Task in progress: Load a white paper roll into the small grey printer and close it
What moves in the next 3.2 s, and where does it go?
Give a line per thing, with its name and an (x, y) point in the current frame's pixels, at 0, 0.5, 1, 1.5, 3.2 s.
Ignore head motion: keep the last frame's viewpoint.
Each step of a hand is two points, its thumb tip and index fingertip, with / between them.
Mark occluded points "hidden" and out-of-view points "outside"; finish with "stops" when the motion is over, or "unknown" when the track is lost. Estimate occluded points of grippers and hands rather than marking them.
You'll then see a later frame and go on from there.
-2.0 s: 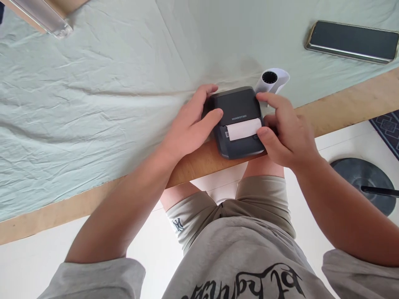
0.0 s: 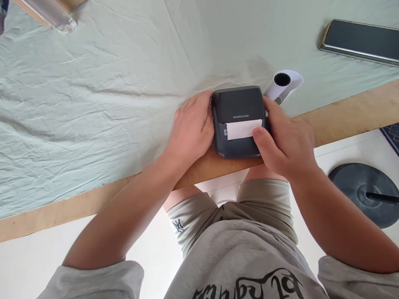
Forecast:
white paper roll: (243, 129) (243, 130) (242, 127) (244, 118) (349, 70)
left hand: (212, 106)/(221, 104) (209, 110)/(220, 98) (224, 103)/(228, 86) (241, 130)/(239, 79) (242, 121)/(249, 59)
right hand: (251, 130)/(256, 99) (252, 129)/(255, 98) (265, 119)/(258, 98) (260, 107)/(265, 74) (330, 77)/(330, 66)

